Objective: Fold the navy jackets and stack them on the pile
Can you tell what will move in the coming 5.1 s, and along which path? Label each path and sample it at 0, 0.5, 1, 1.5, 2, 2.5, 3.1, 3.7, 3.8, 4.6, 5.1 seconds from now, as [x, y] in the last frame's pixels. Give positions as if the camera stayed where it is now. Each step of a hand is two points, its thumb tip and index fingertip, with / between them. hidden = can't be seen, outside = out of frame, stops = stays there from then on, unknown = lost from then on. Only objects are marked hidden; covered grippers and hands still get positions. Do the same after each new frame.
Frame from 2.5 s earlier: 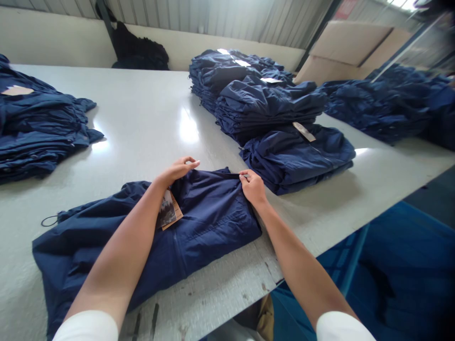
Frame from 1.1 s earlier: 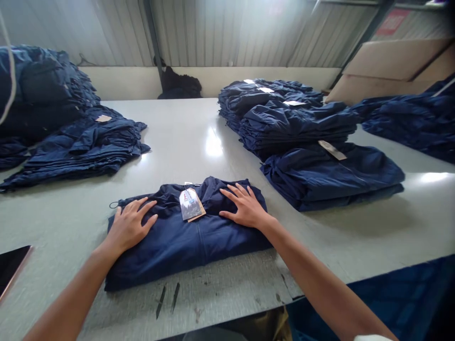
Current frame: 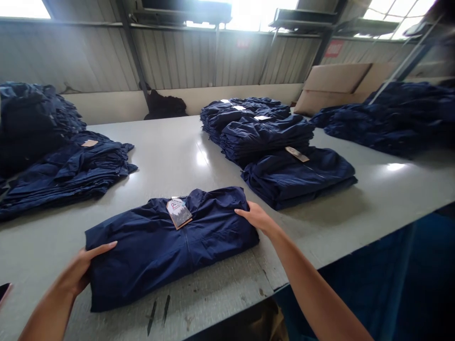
navy hooded jacket: [178, 242] [187, 230] [261, 171] [297, 168] [292, 175] [295, 174] [295, 175] [299, 166] stops
navy hooded jacket: [71, 166] [71, 166] [71, 166] [71, 166] [71, 166] [71, 166] [71, 166] [71, 166] [71, 166] [71, 166] [12, 147]
right hand: [233, 211]/[235, 208] [249, 215]/[244, 200] [342, 157]/[340, 146] [337, 158]/[350, 158] [324, 152]/[331, 149] [303, 155]/[310, 151] [303, 158]/[307, 155] [222, 197]/[223, 201] [203, 210]/[205, 212] [108, 172]/[108, 173] [110, 165]/[109, 166]

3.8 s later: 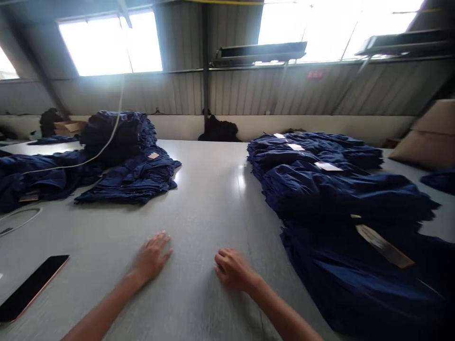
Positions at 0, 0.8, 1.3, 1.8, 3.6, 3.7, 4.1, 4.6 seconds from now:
navy hooded jacket: [135, 173] [135, 173] [133, 171] [141, 182] [201, 264] [200, 265] [199, 165] [193, 204]
left hand: [170, 250]/[171, 238] [145, 217]/[148, 211] [145, 216]/[148, 211] [146, 218]/[146, 211] [191, 207]/[188, 207] [186, 207]/[182, 204] [158, 148]/[156, 145] [147, 212]/[150, 213]
right hand: [218, 267]/[219, 270] [153, 186]/[154, 186] [157, 180]/[157, 181] [183, 200]/[180, 200] [244, 244]/[249, 237] [242, 237]/[247, 231] [247, 167]/[245, 160] [248, 216]/[243, 218]

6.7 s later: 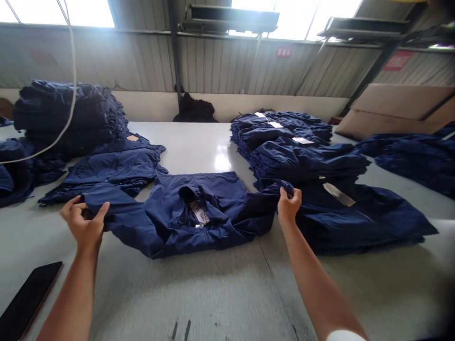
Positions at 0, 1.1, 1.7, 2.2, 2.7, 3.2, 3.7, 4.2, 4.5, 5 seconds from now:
navy hooded jacket: [199, 210] [200, 226] [207, 234] [173, 226] [174, 228] [163, 226] [155, 224] [166, 235] [196, 230] [199, 227]
left hand: [109, 202]/[95, 206] [172, 231]/[177, 237] [187, 240]/[185, 228] unknown

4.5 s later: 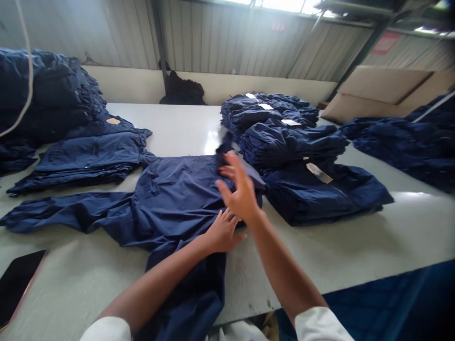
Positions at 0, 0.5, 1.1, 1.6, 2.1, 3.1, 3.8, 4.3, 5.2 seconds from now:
navy hooded jacket: [185, 208] [190, 207] [196, 207] [198, 210] [201, 210] [200, 211] [202, 207] [203, 211] [203, 212]
left hand: [243, 237]/[243, 221] [155, 203]/[149, 200] [138, 181]/[136, 185] [144, 194]/[143, 193] [151, 203]/[152, 202] [160, 201]/[156, 197] [161, 200]/[158, 199] [193, 220]/[186, 203] [197, 215]/[193, 200]
right hand: [222, 180]/[228, 155] [242, 209]/[249, 196] [265, 200]/[264, 193] [261, 209]/[257, 200] [262, 209]/[258, 198] [226, 208]/[225, 195] [260, 200]/[258, 201] [226, 208]/[228, 190] [214, 215]/[216, 196]

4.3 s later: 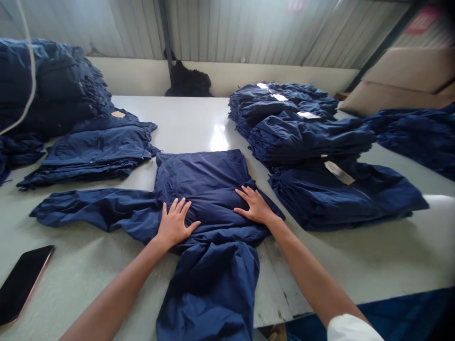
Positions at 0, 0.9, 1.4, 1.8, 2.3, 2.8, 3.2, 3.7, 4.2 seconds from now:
left hand: [198, 221]/[191, 203] [203, 217]/[198, 200] [68, 198]/[70, 209] [90, 170]/[104, 171] [223, 229]/[226, 224] [174, 221]/[180, 204] [163, 228]/[174, 208] [183, 199]/[179, 188] [177, 198]/[170, 188]
right hand: [234, 209]/[236, 190] [221, 217]/[223, 196] unknown

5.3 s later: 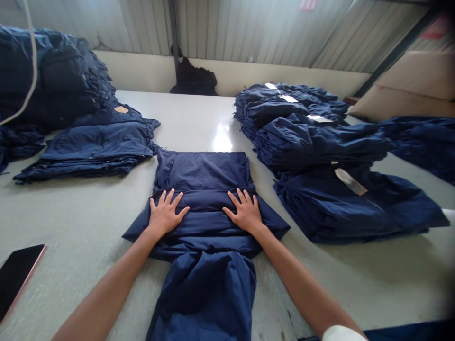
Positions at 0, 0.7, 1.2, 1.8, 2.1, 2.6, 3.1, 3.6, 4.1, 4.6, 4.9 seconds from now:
navy hooded jacket: [206, 214] [199, 197] [199, 204] [195, 209] [193, 214] [193, 200] [195, 192] stops
left hand: [187, 208]/[183, 193] [180, 187]/[179, 183] [151, 282]/[171, 271] [148, 266]/[155, 270] [161, 295]/[147, 255] [167, 235]/[169, 206] [177, 189]/[164, 189] [173, 186]/[177, 187] [190, 214]/[190, 216] [183, 210]/[192, 195] [172, 214]/[177, 202]

